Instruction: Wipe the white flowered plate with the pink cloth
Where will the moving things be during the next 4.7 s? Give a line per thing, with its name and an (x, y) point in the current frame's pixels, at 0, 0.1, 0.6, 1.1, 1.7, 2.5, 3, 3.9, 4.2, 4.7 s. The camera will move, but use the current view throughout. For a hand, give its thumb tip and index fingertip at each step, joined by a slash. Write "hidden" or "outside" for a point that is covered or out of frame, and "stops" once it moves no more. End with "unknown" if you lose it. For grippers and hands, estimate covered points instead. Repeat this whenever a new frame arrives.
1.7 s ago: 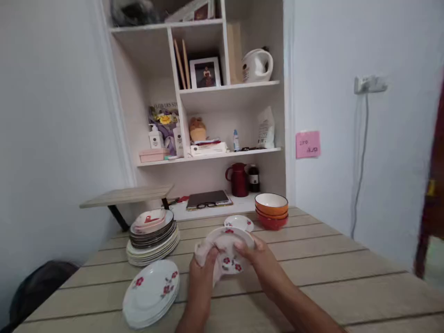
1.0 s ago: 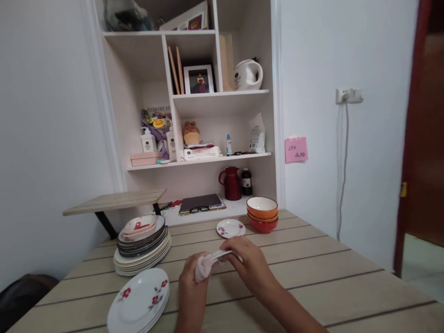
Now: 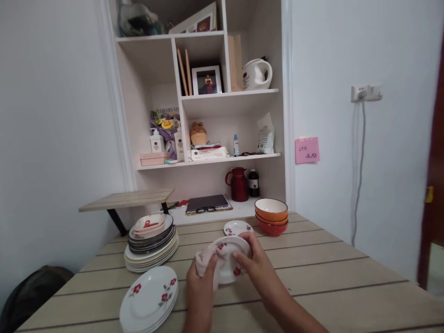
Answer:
small white plate with red flowers: (228, 259) (229, 261) (233, 277) (236, 271) (229, 268) (229, 259) (228, 265) (221, 250) (229, 258) (229, 261)
pink cloth: (207, 261) (209, 264) (208, 259) (221, 270) (210, 262) (218, 270) (209, 262) (204, 262) (217, 269) (214, 269)
left hand: (215, 254)/(211, 254) (221, 258)/(216, 256) (213, 254)/(188, 239) (233, 270)/(226, 249) (219, 255)/(217, 252) (228, 266)/(226, 259) (219, 254)/(213, 254) (212, 251)/(211, 253) (223, 264)/(223, 260) (225, 265)/(223, 261)
right hand: (233, 251)/(236, 240) (236, 251)/(234, 239) (234, 255)/(234, 261) (241, 254)/(237, 262) (236, 249)/(239, 252) (238, 256)/(230, 259) (235, 248)/(235, 249) (238, 251)/(234, 227) (244, 247)/(231, 238) (233, 259)/(227, 265)

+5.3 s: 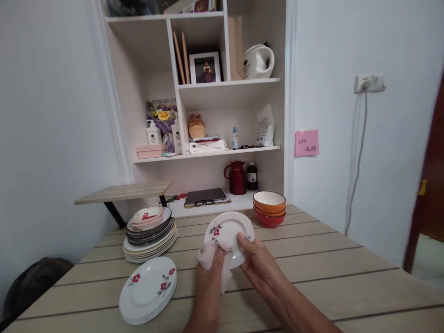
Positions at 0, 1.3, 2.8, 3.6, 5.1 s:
small white plate with red flowers: (230, 239) (227, 243) (228, 250) (221, 245) (236, 254)
pink cloth: (212, 258) (210, 256) (216, 261) (201, 254) hidden
left hand: (220, 246)/(219, 243) (221, 246)/(217, 243) (221, 256)/(224, 258) (212, 245)/(210, 239) unknown
right hand: (237, 233)/(232, 228) (232, 238)/(230, 228) (239, 243)/(228, 243) (230, 241)/(226, 231) (239, 237)/(238, 237)

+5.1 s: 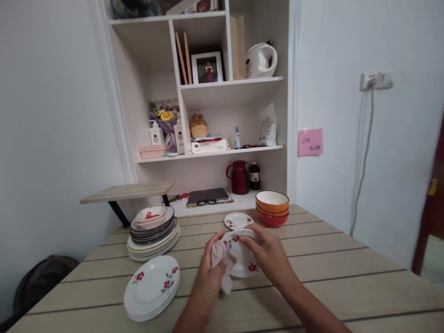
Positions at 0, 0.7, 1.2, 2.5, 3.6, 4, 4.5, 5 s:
small white plate with red flowers: (239, 253) (241, 249) (237, 257) (231, 249) (228, 248) (230, 248) (231, 248) (230, 242)
right hand: (242, 236)/(240, 237) (244, 234)/(243, 235) (239, 242)/(239, 243) (239, 242)/(232, 247) (240, 232)/(240, 234) (241, 245)/(230, 245) (240, 235)/(239, 235) (236, 242)/(238, 224)

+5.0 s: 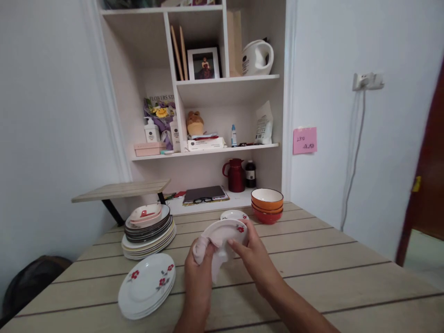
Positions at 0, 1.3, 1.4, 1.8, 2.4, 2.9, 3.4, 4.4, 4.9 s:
small white plate with red flowers: (225, 240) (222, 244) (222, 242) (227, 250) (225, 237) (227, 241) (224, 246) (229, 251) (222, 248)
pink cloth: (207, 253) (206, 254) (205, 256) (219, 259) (211, 252) (212, 254) (203, 249) (211, 254) (204, 253)
left hand: (212, 242)/(211, 240) (214, 243)/(211, 239) (210, 243)/(208, 239) (217, 255)/(223, 250) (217, 241)/(213, 236) (217, 249)/(218, 246) (213, 241)/(209, 240) (219, 247)/(215, 246) (212, 243)/(210, 240)
right hand: (231, 239)/(233, 221) (230, 234)/(225, 228) (227, 238)/(229, 223) (233, 243)/(220, 243) (231, 234)/(229, 231) (239, 237)/(229, 219) (231, 238)/(228, 239) (234, 239)/(232, 243) (230, 239)/(229, 232)

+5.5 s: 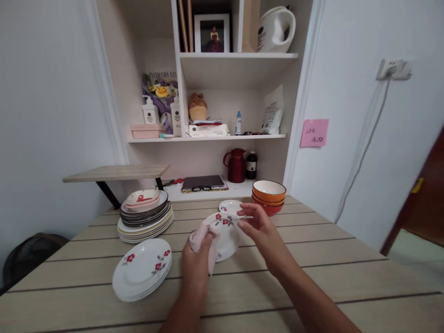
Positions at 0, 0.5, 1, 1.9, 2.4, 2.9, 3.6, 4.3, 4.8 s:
small white plate with red flowers: (221, 236) (229, 244) (226, 233) (227, 246) (226, 238) (220, 234) (228, 250) (228, 231) (233, 242)
pink cloth: (203, 241) (216, 244) (208, 242) (210, 242) (204, 239) (201, 240) (221, 248) (209, 244) (220, 247)
left hand: (211, 234)/(206, 230) (225, 241)/(221, 239) (216, 231)/(214, 227) (221, 239)/(216, 239) (215, 229)/(210, 226) (210, 230)/(206, 226) (226, 245)/(225, 247) (221, 235)/(218, 230) (217, 245)/(224, 242)
right hand: (239, 222)/(240, 208) (232, 236)/(229, 239) (235, 223)/(230, 219) (233, 231)/(232, 234) (235, 225)/(235, 221) (232, 226)/(231, 220) (238, 246)/(227, 246) (234, 224)/(230, 218) (237, 240)/(225, 241)

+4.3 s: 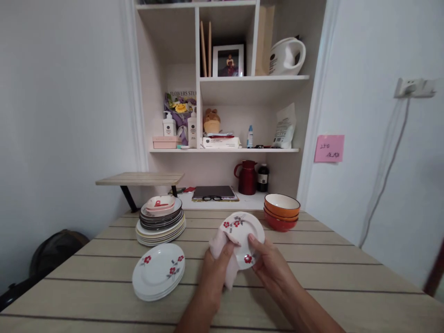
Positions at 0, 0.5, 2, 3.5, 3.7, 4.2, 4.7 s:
small white plate with red flowers: (241, 240) (246, 251) (242, 249) (243, 248) (241, 241) (241, 244) (242, 248)
pink cloth: (223, 251) (233, 256) (222, 248) (219, 247) (218, 246) (221, 249) (223, 251)
left hand: (235, 243)/(231, 238) (231, 253)/(237, 250) (233, 244)/(227, 240) (233, 242)/(227, 240) (231, 239)/(227, 235) (234, 247)/(231, 244) (236, 246)/(232, 249)
right hand: (248, 234)/(244, 227) (251, 250)/(238, 250) (249, 240)/(248, 237) (249, 234)/(249, 237) (252, 231)/(250, 228) (249, 240)/(249, 227) (246, 242)/(249, 239)

